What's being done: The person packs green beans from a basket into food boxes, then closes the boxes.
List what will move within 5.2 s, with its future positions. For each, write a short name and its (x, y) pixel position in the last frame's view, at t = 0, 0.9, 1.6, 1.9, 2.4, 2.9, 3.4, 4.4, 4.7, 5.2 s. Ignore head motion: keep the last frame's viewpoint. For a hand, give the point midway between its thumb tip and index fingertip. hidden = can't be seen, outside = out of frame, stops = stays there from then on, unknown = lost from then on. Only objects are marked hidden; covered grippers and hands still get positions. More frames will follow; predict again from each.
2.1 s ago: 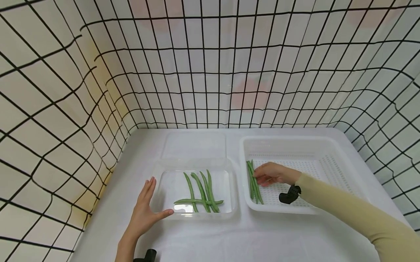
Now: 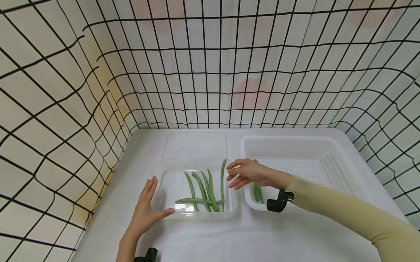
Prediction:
green bean: (222, 185) (230, 191) stops
green bean: (259, 186) (259, 186) (259, 186) (255, 182) (260, 180) (264, 179) (267, 178) (233, 181) (218, 190) (218, 190)
right hand: (231, 170) (269, 162) (259, 172) (256, 177) (260, 172) (265, 170) (267, 168) (234, 170) (232, 171) (258, 161)

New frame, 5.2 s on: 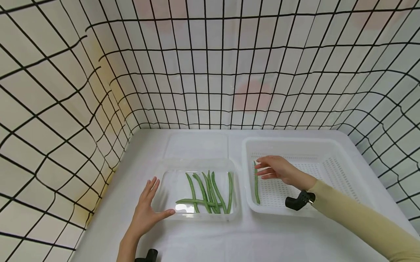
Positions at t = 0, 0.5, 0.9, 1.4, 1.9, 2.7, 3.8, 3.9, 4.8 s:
green bean: (256, 183) (256, 183) (256, 183) (253, 184) (256, 174) (249, 173) (225, 189) stops
right hand: (260, 162) (263, 172) (255, 176) (254, 179) (257, 168) (247, 165) (242, 156) (239, 151) (232, 126)

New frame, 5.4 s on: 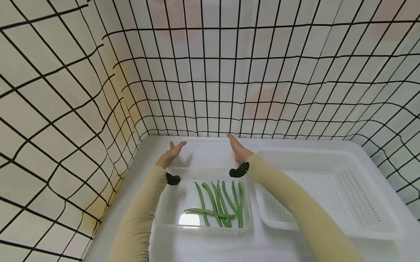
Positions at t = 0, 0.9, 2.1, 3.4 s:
translucent plastic box lid: (205, 155) (204, 152) (202, 187) (206, 192)
left hand: (181, 141) (186, 144) (183, 193) (189, 198)
right hand: (234, 137) (228, 143) (228, 197) (223, 205)

